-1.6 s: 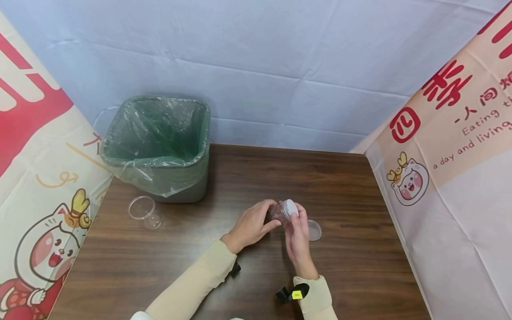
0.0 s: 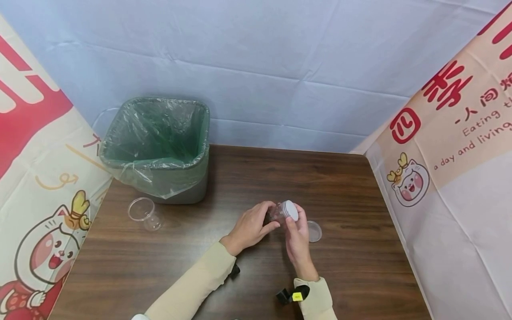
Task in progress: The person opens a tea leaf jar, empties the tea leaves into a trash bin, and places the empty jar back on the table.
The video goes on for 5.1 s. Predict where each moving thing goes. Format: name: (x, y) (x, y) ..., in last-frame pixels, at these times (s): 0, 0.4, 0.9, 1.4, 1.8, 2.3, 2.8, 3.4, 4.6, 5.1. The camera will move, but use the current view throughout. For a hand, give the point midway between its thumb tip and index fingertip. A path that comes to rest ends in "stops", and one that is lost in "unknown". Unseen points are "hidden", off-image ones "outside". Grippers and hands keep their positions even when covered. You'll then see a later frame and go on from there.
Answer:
clear plastic tea jar: (278, 213) (277, 212) (276, 212) (276, 213) (273, 212) (271, 209) (269, 208) (266, 207) (253, 207) (248, 208)
silver screw-on jar lid: (291, 211) (290, 210) (291, 210) (292, 209) (294, 208) (295, 209) (295, 211) (296, 214) (294, 218) (282, 226)
left hand: (283, 214) (282, 214) (282, 215) (281, 214) (276, 212) (274, 210) (272, 209) (269, 209) (256, 209) (251, 209)
right hand: (295, 209) (294, 209) (296, 208) (298, 207) (301, 206) (300, 207) (301, 207) (305, 207) (297, 218) (285, 226)

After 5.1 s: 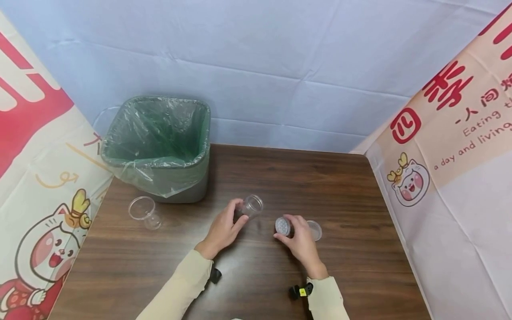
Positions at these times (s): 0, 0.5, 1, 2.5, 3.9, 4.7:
clear plastic tea jar: (249, 207) (245, 209) (240, 210) (218, 211) (174, 208) (148, 208)
left hand: (252, 208) (248, 209) (244, 210) (220, 211) (179, 202) (148, 199)
right hand: (285, 225) (286, 228) (286, 228) (295, 215) (279, 199) (249, 184)

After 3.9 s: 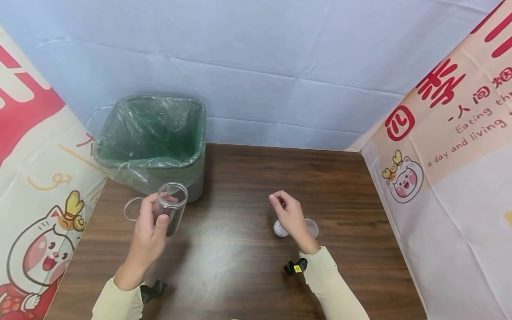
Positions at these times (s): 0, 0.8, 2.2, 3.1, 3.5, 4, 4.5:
clear plastic tea jar: (170, 209) (143, 209) (109, 212) (87, 200) (79, 185) (77, 157) (88, 144)
left hand: (174, 203) (143, 200) (108, 203) (87, 192) (80, 175) (82, 150) (91, 140)
right hand: (276, 198) (245, 183) (207, 160) (203, 160) stops

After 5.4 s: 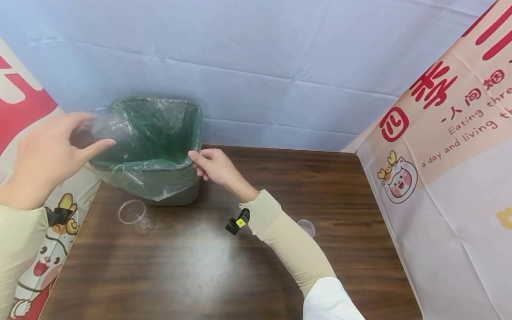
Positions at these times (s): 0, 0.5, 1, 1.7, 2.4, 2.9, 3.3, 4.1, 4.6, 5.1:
clear plastic tea jar: (100, 133) (106, 131) (106, 131) (108, 131) (114, 131) stops
left hand: (111, 131) (118, 131) (122, 130) (120, 129) (126, 130) stops

